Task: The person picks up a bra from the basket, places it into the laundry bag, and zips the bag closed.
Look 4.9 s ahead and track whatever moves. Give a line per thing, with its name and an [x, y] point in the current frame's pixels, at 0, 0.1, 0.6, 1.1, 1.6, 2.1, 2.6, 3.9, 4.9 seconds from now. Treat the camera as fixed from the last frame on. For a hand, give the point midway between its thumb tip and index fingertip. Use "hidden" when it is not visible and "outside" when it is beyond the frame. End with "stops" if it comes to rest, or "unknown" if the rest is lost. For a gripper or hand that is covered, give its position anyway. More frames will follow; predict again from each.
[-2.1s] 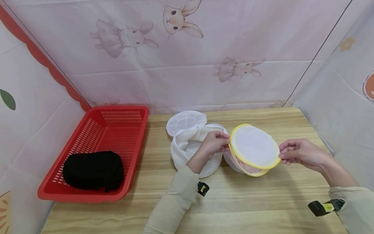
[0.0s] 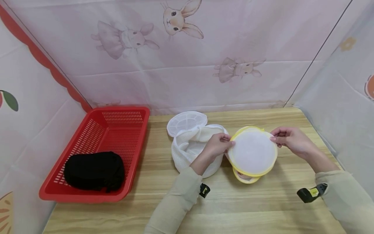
left hand: [231, 142] [231, 140] [234, 128] [245, 131] [244, 134] [241, 134] [234, 133] [227, 129] [238, 129]
right hand: [267, 138] [268, 136] [264, 136] [254, 140] [252, 142] [254, 142] [259, 140] [267, 138] [252, 138]

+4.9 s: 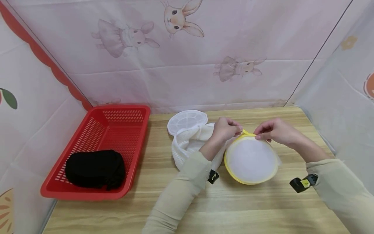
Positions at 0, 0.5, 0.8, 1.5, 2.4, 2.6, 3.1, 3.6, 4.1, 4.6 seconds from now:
yellow-rimmed mesh laundry bag: [251, 159] [251, 158] [253, 157] [255, 149] [249, 149] [250, 151] [252, 154] [252, 155] [254, 157] [254, 157]
left hand: [239, 128] [238, 130] [237, 130] [222, 130] [223, 126] [225, 126] [235, 128] [238, 129] [239, 131] [238, 133]
right hand: [252, 137] [254, 135] [257, 134] [271, 131] [267, 137] [263, 135] [252, 133] [248, 135] [251, 137] [254, 136]

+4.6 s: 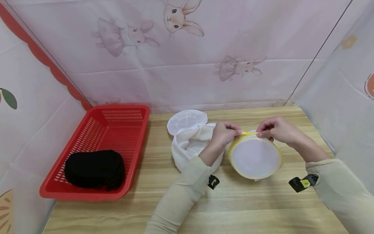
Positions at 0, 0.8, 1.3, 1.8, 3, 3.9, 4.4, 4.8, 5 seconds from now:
yellow-rimmed mesh laundry bag: [255, 157] [260, 151] [260, 149] [258, 149] [261, 150] [261, 150] [259, 150] [262, 145] [262, 144]
left hand: [238, 132] [228, 130] [224, 130] [226, 129] [238, 124] [239, 124] [239, 125] [231, 128] [228, 129]
right hand: [255, 135] [268, 129] [277, 129] [276, 134] [251, 123] [250, 126] [254, 125] [269, 121] [273, 121]

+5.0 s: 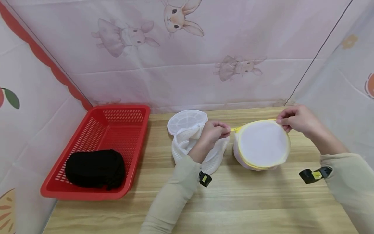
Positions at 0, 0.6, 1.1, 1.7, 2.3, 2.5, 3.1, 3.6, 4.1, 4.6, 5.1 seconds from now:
yellow-rimmed mesh laundry bag: [262, 144] [261, 140] [257, 140] [256, 136] [259, 130] [258, 131] [258, 134] [257, 133] [260, 137] [259, 141] [254, 148]
left hand: [227, 129] [226, 129] [225, 126] [229, 134] [234, 136] [234, 137] [234, 137] [231, 136] [230, 136] stops
right hand: [273, 122] [276, 121] [274, 122] [278, 122] [284, 130] [284, 132] [284, 134] [286, 134] [288, 135] [286, 141] [285, 142]

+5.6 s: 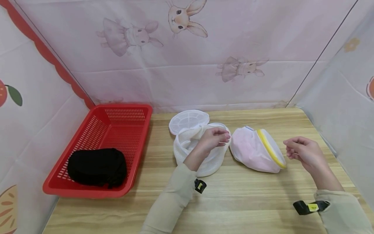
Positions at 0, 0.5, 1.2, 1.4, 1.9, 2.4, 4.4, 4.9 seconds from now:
left hand: [226, 135] [213, 132] [183, 131] [176, 132] [166, 136] [156, 136] unknown
right hand: [281, 142] [276, 138] [257, 135] [248, 137] [228, 139] [223, 139] [223, 142] [223, 142]

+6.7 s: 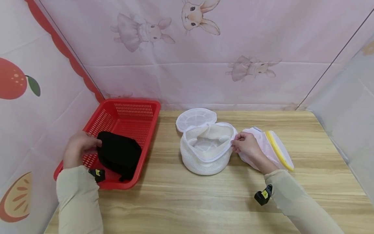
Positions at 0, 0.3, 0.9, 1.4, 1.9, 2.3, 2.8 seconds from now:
black bra: [119, 154] [119, 148] [119, 145] [115, 136] [119, 130] [120, 125] [126, 120]
left hand: [99, 144] [98, 140] [98, 137] [94, 131] [96, 125] [98, 121] [102, 117]

